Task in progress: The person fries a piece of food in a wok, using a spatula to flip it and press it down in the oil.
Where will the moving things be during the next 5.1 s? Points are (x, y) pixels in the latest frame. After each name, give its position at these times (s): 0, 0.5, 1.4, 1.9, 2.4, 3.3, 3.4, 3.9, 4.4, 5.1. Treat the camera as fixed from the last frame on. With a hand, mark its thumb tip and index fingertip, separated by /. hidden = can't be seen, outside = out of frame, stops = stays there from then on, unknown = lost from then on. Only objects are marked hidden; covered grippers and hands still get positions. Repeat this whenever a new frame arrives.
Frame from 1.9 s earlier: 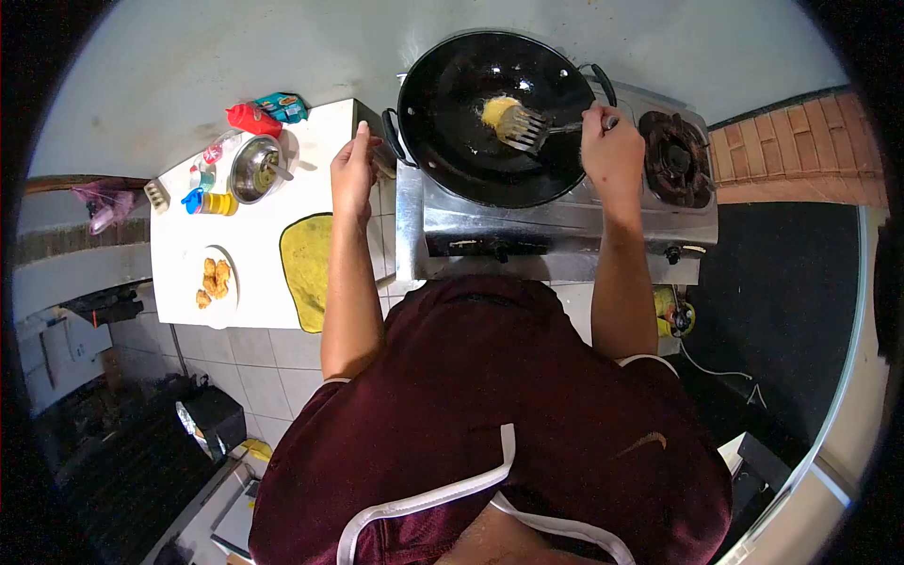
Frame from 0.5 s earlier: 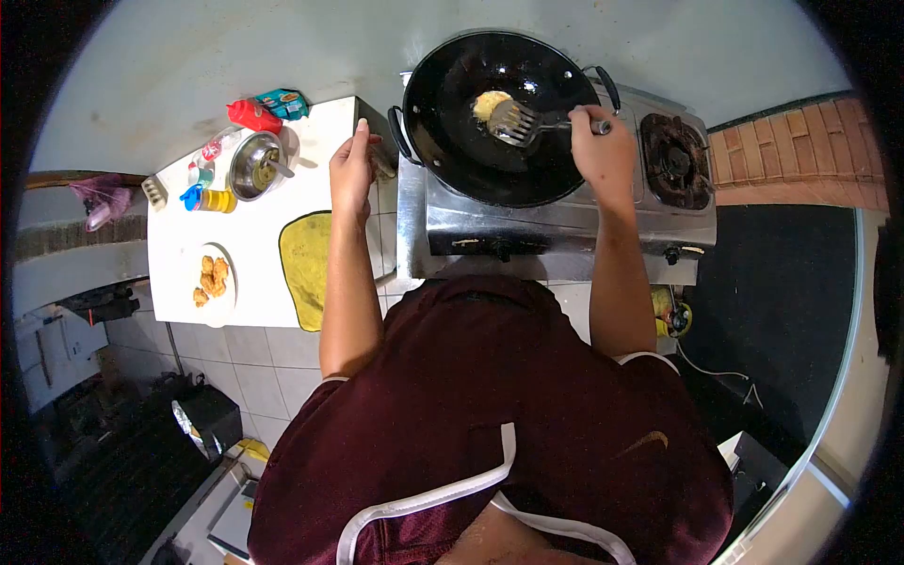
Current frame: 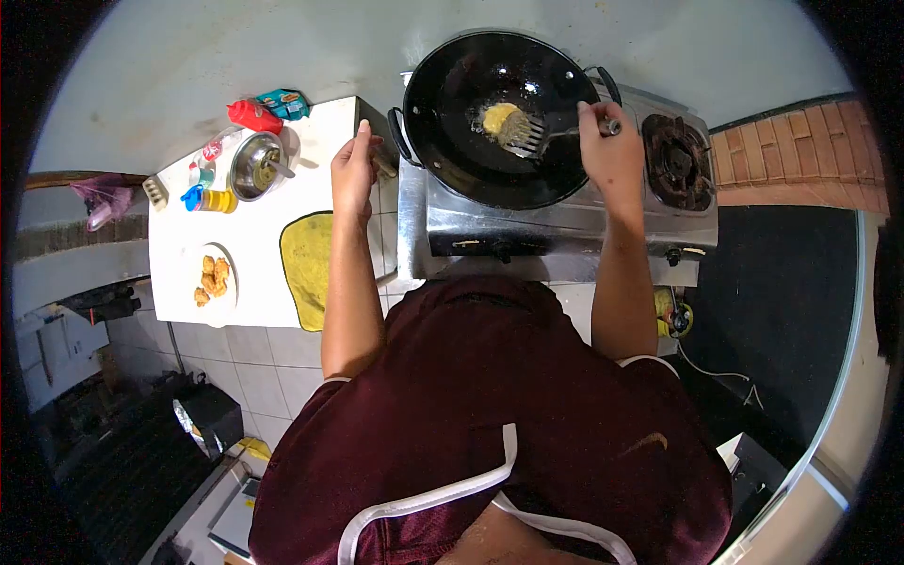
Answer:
slotted metal spatula: (548, 136) (551, 133) (563, 137) (554, 137) (551, 137) (547, 135) (554, 133) (572, 114) (587, 110) (579, 124)
yellow battered fritter: (500, 119) (501, 115) (502, 126) (506, 116) (494, 131) (489, 135) (496, 138) (509, 130) stops
left hand: (364, 120)/(383, 139) (367, 118)/(386, 137) (370, 119)/(387, 138) (373, 121)/(391, 139) (379, 122)/(393, 140) (380, 121)/(395, 138) (378, 122)/(393, 141) (380, 120)/(395, 138) (379, 124)/(392, 143) (387, 121)/(400, 142)
right hand: (586, 104)/(589, 112) (580, 102)/(584, 121) (594, 100)/(595, 117) (590, 101)/(588, 122) (595, 94)/(586, 125) (589, 101)/(577, 120) (600, 101)/(586, 120) (612, 112)/(599, 122) (627, 147)/(615, 144) (609, 179)/(598, 174)

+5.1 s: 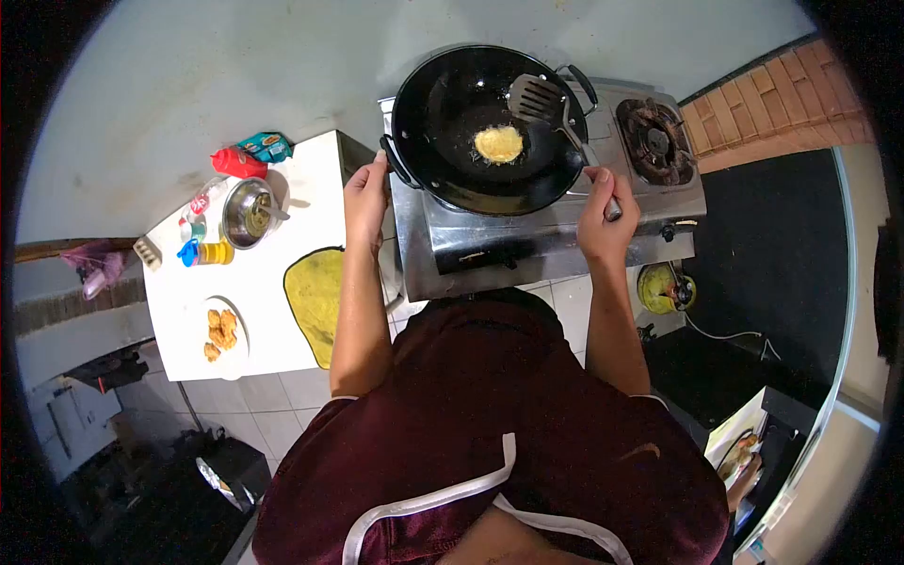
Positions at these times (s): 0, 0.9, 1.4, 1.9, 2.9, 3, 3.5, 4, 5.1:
slotted metal spatula: (565, 124) (565, 126) (578, 123) (576, 126) (531, 127) (521, 123) (526, 132) (509, 136) (521, 145)
yellow battered fritter: (497, 144) (497, 144) (497, 144) (499, 133) (489, 137) (481, 128) (482, 145) (469, 142) (472, 149)
left hand: (380, 150)/(395, 168) (374, 148)/(385, 165) (379, 171)/(392, 182) (395, 186)/(405, 198) (389, 148)/(390, 168) (389, 149)/(390, 169) (388, 154)/(388, 173) (388, 152)/(393, 165) (381, 155)/(388, 174)
right hand: (602, 171)/(591, 169) (596, 183)/(588, 180) (616, 154)/(610, 151) (602, 161)/(599, 155) (553, 148)/(549, 141) (549, 149)/(549, 144) (556, 149)/(556, 146) (537, 159)/(538, 156) (545, 155)/(547, 156)

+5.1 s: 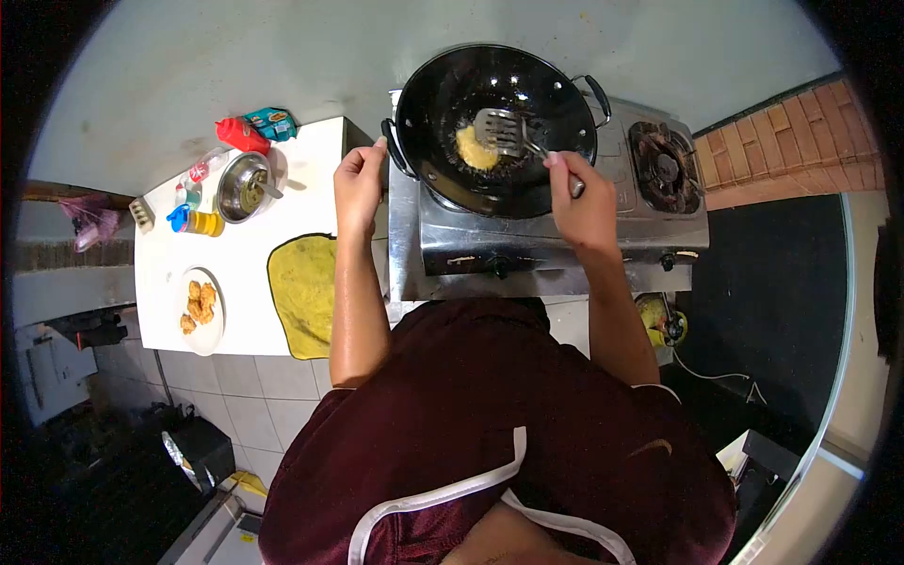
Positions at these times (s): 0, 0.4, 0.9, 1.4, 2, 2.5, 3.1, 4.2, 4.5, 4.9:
slotted metal spatula: (527, 143) (538, 145) (547, 126) (557, 126) (537, 137) (536, 131) (547, 123) (542, 136) stops
yellow battered fritter: (476, 147) (489, 150) (499, 157) (505, 135) (485, 140) (486, 140) (501, 127) (500, 140) stops
right hand: (550, 156)/(552, 158) (563, 158)/(565, 158) (572, 149)/(576, 151) (581, 148)/(585, 147) (560, 144)/(562, 146) (564, 141)/(568, 143) (574, 136)/(577, 139) (559, 151)/(561, 153) (558, 158)/(560, 158) (561, 160)/(562, 159)

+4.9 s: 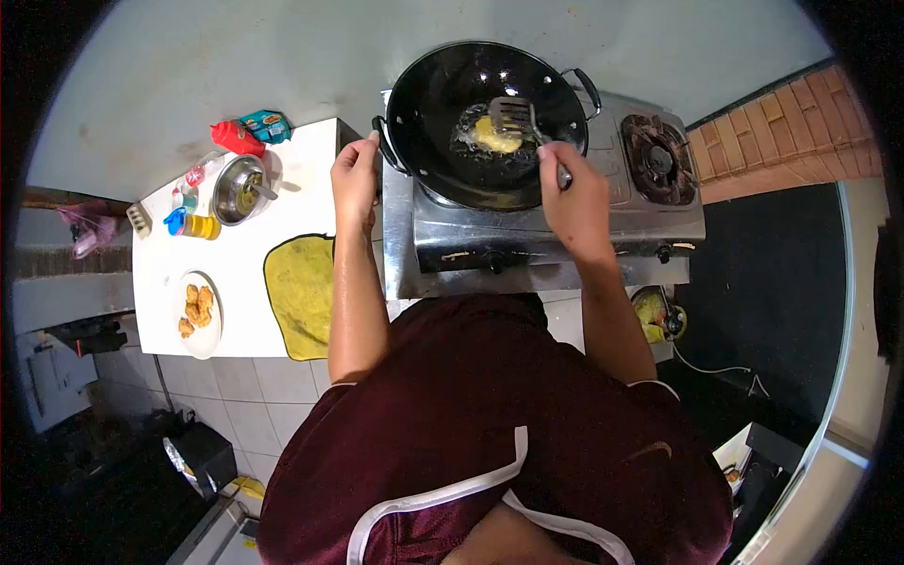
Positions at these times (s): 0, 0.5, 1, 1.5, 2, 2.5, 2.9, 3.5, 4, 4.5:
slotted metal spatula: (534, 130) (533, 141) (532, 127) (529, 130) (521, 131) (544, 120) (516, 130) (533, 126) (517, 124) (514, 136)
yellow battered fritter: (496, 134) (488, 146) (499, 134) (485, 135) (477, 131) (489, 124) (471, 139) (490, 134) (474, 132) (467, 144)
right hand: (550, 150)/(552, 150) (554, 149)/(554, 150) (554, 143)/(554, 144) (559, 141)/(556, 144) (550, 147)/(549, 148) (571, 134)/(570, 136) (541, 141)/(543, 142) (554, 137)/(554, 140) (542, 142)/(543, 143) (547, 145)/(547, 151)

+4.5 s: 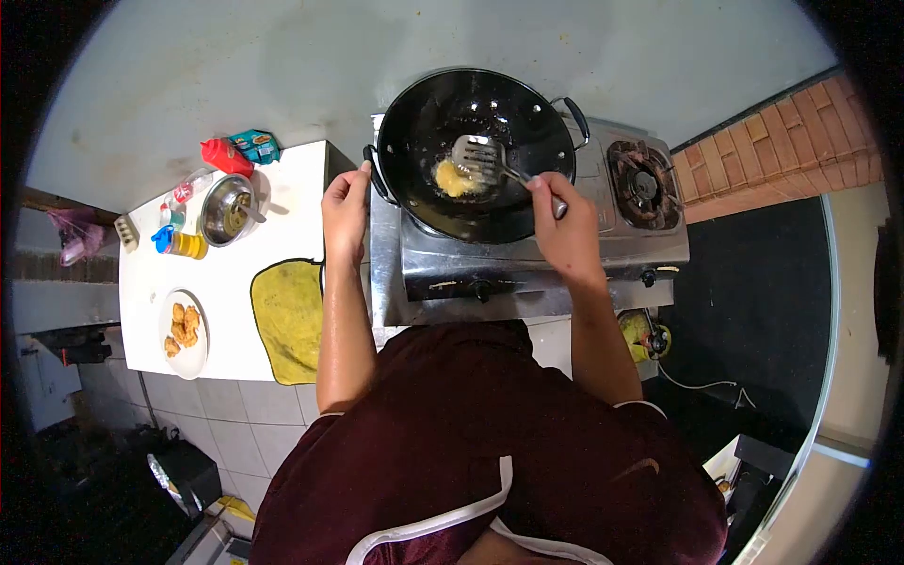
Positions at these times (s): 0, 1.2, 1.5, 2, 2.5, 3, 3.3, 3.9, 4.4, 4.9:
slotted metal spatula: (504, 169) (519, 158) (522, 161) (510, 166) (547, 146) (518, 156) (521, 168) (513, 169) (526, 165) (535, 160)
yellow battered fritter: (458, 177) (479, 160) (473, 162) (463, 168) (480, 165) (482, 165) (480, 177) (462, 168) (481, 159) (490, 172)
right hand: (537, 179)/(537, 184) (548, 171)/(547, 176) (549, 171)/(547, 175) (541, 177)/(539, 180) (575, 157)/(576, 158) (541, 171)/(542, 172) (547, 174)/(546, 176) (547, 169)/(546, 173) (554, 170)/(552, 172) (565, 163)/(566, 166)

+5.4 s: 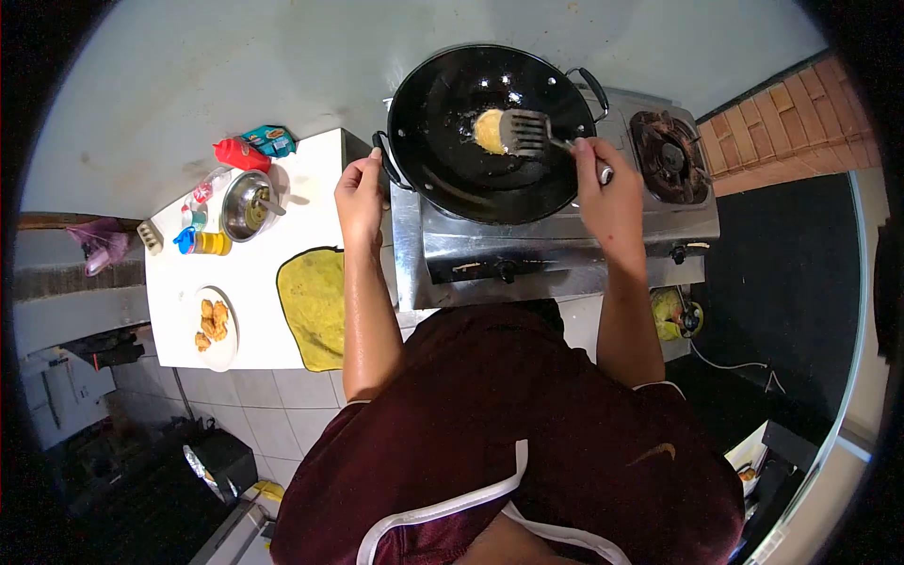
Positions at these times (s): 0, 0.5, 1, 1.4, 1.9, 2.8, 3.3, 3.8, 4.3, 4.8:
slotted metal spatula: (551, 141) (546, 125) (573, 127) (528, 148) (524, 137) (575, 134) (560, 141) (521, 148) (517, 131) (522, 125)
right hand: (581, 141)/(583, 145) (576, 133)/(578, 139) (597, 130)/(601, 134) (566, 144)/(567, 147) (559, 138)/(559, 141) (598, 131)/(599, 136) (585, 133)/(590, 138) (555, 148)/(559, 152) (549, 138)/(551, 143) (557, 134)/(558, 136)

